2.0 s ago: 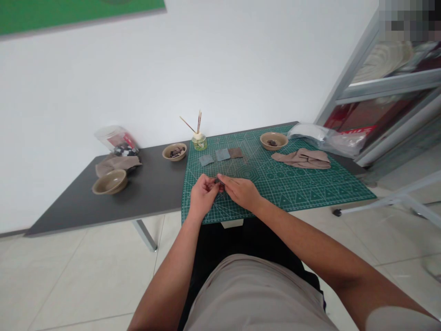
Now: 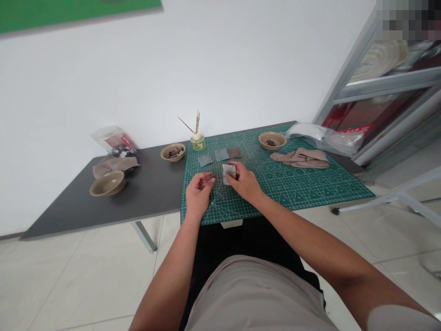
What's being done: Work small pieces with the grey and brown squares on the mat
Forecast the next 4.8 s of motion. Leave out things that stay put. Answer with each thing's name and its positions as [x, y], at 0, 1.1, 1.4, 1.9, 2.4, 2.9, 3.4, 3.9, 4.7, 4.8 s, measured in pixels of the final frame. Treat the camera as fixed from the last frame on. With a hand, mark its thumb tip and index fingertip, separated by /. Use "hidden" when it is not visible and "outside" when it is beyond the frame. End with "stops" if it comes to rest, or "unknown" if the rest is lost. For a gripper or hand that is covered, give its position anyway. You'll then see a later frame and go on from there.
small dark piece: [209, 177] [229, 183] [227, 183] [229, 180] stops
grey sandpaper square: [229, 173] [226, 184] [226, 184] [226, 185] [226, 186] [225, 187] [226, 186] stops
left hand: [214, 179]/[211, 176] [227, 188]/[227, 182] stops
right hand: [228, 174]/[228, 162] [231, 186]/[229, 184] [231, 187]/[227, 186] [231, 183]/[230, 178] [229, 183]/[233, 171] [226, 183]/[227, 172] [231, 182]/[229, 176] [230, 186]/[234, 167] [230, 188]/[231, 181] [231, 186]/[232, 179]

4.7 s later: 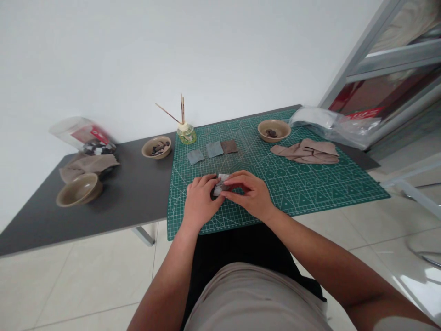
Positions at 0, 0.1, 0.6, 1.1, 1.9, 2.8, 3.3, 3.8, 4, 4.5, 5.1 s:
right hand: [223, 196]/[224, 187] [224, 193]/[225, 185] [226, 190]/[223, 188] [226, 189]/[223, 189] [228, 185]/[224, 184] [225, 191]/[220, 190] [224, 188]/[222, 188] [222, 190]/[222, 192] [225, 189]/[225, 191] [224, 187]/[224, 188] [226, 191]/[225, 192]

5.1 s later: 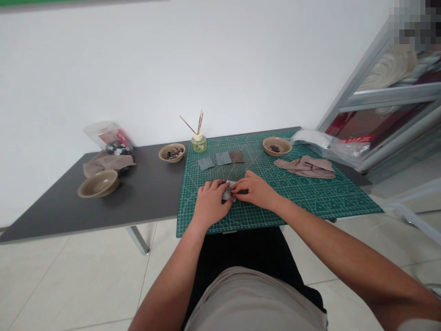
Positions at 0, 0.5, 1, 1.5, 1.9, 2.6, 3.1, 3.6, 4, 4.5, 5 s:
small dark piece: [232, 190] [232, 189] [233, 190] [231, 186] [229, 188] [227, 188] [223, 190] [215, 187] stops
grey sandpaper square: [229, 191] [229, 191] [229, 190] [228, 192] [227, 191] [226, 192] [230, 188] [252, 145] [249, 155] [248, 156] hidden
left hand: [231, 197]/[230, 185] [232, 198]/[230, 185] [232, 198]/[231, 184] [232, 198]/[230, 185] [231, 199]/[231, 185] [231, 198]/[229, 184] [225, 192]/[226, 189] [217, 189]/[219, 185] stops
right hand: [233, 195]/[232, 196] [234, 195]/[233, 195] [235, 195]/[234, 196] [232, 190]/[234, 191] [230, 191]/[232, 193] [229, 190]/[228, 191] [232, 192]/[229, 182] [257, 148]/[254, 139] [251, 154]/[248, 156] [253, 155]/[249, 157] [232, 162]/[230, 157]

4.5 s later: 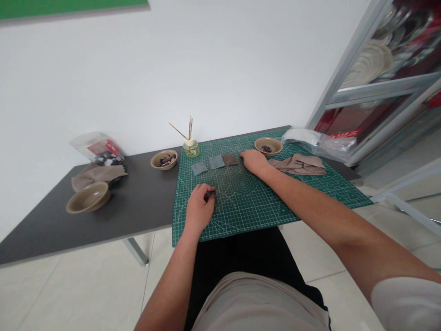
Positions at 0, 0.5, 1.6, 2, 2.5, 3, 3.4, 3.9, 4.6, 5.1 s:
brown sandpaper square: [230, 159] [228, 160] [232, 185] [216, 192] stops
right hand: [246, 157]/[242, 159] [225, 166]/[224, 160] [230, 186]/[227, 183] [220, 194]/[208, 188] [218, 198]/[206, 188] [221, 197]/[207, 187] [220, 197]/[208, 186] stops

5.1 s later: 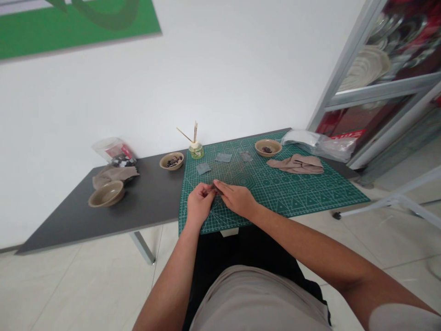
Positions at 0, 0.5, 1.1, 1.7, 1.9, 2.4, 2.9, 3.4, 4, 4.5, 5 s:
left hand: [214, 190]/[213, 193] [214, 188]/[210, 188] [214, 188]/[212, 184] [213, 192]/[212, 197] [214, 191]/[213, 195] [214, 190]/[213, 192] stops

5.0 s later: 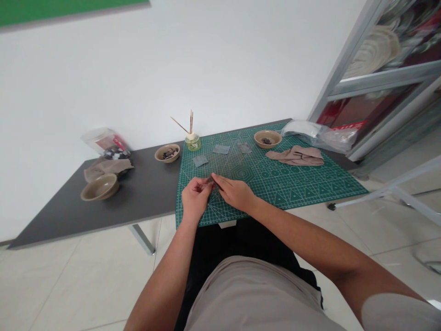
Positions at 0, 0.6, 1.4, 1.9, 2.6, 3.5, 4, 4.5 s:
brown sandpaper square: [216, 183] [217, 184] [228, 169] [218, 178] [221, 180] stops
right hand: [220, 188]/[209, 175] [220, 188]/[209, 178] [230, 170]/[223, 166] [216, 181]/[209, 176] [214, 179]/[212, 177] [215, 181]/[212, 179] stops

